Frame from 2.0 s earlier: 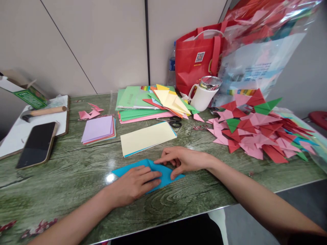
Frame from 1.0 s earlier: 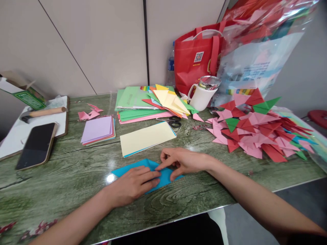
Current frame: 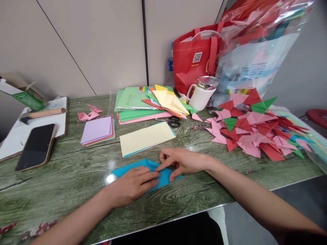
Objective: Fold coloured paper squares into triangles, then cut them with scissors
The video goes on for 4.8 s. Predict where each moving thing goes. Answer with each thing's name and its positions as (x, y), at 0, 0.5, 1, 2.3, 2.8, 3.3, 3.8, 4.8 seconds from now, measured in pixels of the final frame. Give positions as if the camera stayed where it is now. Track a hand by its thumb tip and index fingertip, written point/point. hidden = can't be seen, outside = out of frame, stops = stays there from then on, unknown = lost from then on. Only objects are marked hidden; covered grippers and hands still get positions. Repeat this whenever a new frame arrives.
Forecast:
blue folded paper: (147, 171) (147, 169) (148, 169) (147, 170) (141, 172) stops
left hand: (151, 185)/(159, 184) (149, 183)/(161, 183) (150, 184)/(160, 183) (158, 188)/(158, 186) (163, 183)/(165, 179) (163, 184)/(164, 182) (162, 184)/(164, 180) (161, 187)/(162, 186)
right hand: (169, 184)/(157, 174) (175, 180)/(176, 177) (176, 179)/(177, 176) (178, 176)/(179, 178) (177, 173)/(175, 174) (179, 177)/(164, 169) (186, 180)/(183, 182) (151, 161)/(150, 164)

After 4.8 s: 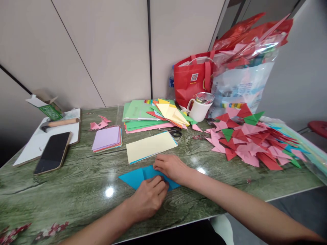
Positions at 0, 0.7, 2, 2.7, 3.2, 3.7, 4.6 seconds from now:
blue folded paper: (147, 176) (146, 176) (171, 112) stops
pale yellow paper: (151, 146) (151, 146) (148, 148) (148, 149) (148, 150) (169, 168) (171, 186)
left hand: (166, 191)/(167, 192) (168, 192)/(168, 191) (140, 160)/(140, 155) (142, 162)/(141, 157) (141, 160)/(143, 159) (152, 187)/(154, 188) (139, 183)/(150, 180)
right hand: (156, 167)/(155, 170) (160, 173)/(160, 170) (160, 149)/(157, 144) (157, 155)/(155, 153) (158, 152)/(156, 153) (157, 197)/(159, 191) (157, 182)/(152, 183)

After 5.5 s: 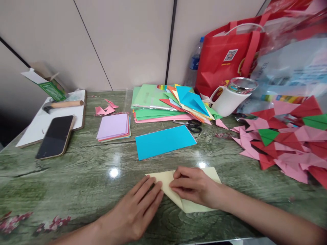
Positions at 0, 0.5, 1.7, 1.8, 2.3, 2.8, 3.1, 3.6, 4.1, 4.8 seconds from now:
left hand: (149, 205)/(164, 194) (151, 206)/(163, 194) (154, 209)/(165, 193) (153, 208)/(165, 193) (150, 207)/(165, 194) (152, 208)/(165, 194) (150, 208)/(165, 194) (147, 203)/(164, 191) (158, 206)/(162, 183) outside/(166, 189)
right hand: (175, 189)/(171, 189) (176, 187)/(170, 185) (174, 188)/(170, 183) (175, 187)/(170, 182) (176, 187)/(171, 181) (176, 187)/(170, 181) (176, 187)/(170, 182) (176, 186)/(170, 181) (176, 183)/(169, 179) (174, 183)/(172, 183)

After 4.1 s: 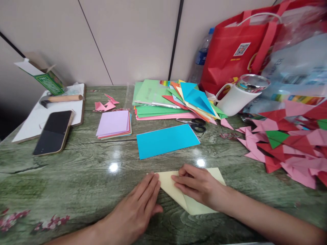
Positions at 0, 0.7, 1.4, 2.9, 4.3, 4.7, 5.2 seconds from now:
pale yellow paper: (188, 192) (187, 191) (189, 190) (188, 185) (175, 178) stops
left hand: (159, 207)/(164, 184) outside/(167, 189) outside/(185, 206) outside/(185, 212) (164, 183)/(188, 183) (165, 185)/(190, 183) (172, 189)/(185, 191)
right hand: (178, 185)/(171, 180) (176, 185)/(174, 184) (164, 193)/(165, 194) (211, 171)/(207, 161) (205, 192)/(194, 183) (204, 197)/(194, 184) (202, 197)/(193, 185)

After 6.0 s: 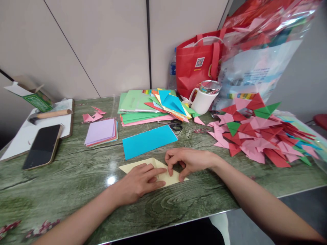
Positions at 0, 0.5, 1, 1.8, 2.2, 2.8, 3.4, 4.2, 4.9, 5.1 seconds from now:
pale yellow paper: (155, 174) (155, 173) (155, 173) (154, 173) (154, 173) (154, 173) (155, 173) (154, 172) (153, 174) (147, 175)
left hand: (155, 182)/(166, 183) (156, 183)/(164, 184) (156, 184)/(164, 184) (155, 186)/(164, 184) (155, 187)/(164, 184) (156, 187)/(164, 184) (156, 187)/(164, 184) (155, 187)/(163, 185) (158, 189)/(164, 187) (158, 188)/(165, 188)
right hand: (177, 183)/(171, 177) (177, 183)/(171, 179) (177, 184)/(172, 179) (179, 183)/(176, 180) (181, 182)/(176, 179) (182, 181)/(177, 179) (182, 182)/(177, 179) (181, 183)/(179, 180) (183, 176)/(180, 181) (181, 187)/(165, 183)

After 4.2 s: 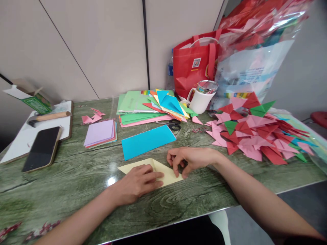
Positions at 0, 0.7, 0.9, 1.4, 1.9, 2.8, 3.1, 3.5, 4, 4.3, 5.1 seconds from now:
pale yellow paper: (153, 172) (152, 174) (146, 175) (146, 173) (146, 172) (153, 174) (153, 176) (169, 118) (168, 103) (166, 105) (166, 105)
blue paper sheet: (148, 142) (148, 142) (148, 142) (148, 142) (148, 142) (148, 142) (148, 142) (147, 142) (148, 142) (147, 146) (152, 154)
left hand: (154, 187)/(162, 184) (157, 188)/(163, 187) (157, 188)/(164, 188) (155, 186)/(165, 190) (148, 185)/(162, 187) (153, 183)/(167, 169) (153, 178)/(158, 159) (130, 152)/(127, 140) (135, 158)/(133, 151) (135, 158)/(135, 153) (143, 176)/(142, 156)
right hand: (180, 182)/(177, 179) (182, 176)/(179, 180) (180, 186)/(164, 183) (177, 187)/(166, 181) (174, 184)/(163, 173) (190, 191)/(180, 183) (170, 178)/(168, 171) (181, 128)/(181, 123) (179, 112)/(179, 98) (158, 146)/(151, 134) (152, 168)/(150, 158)

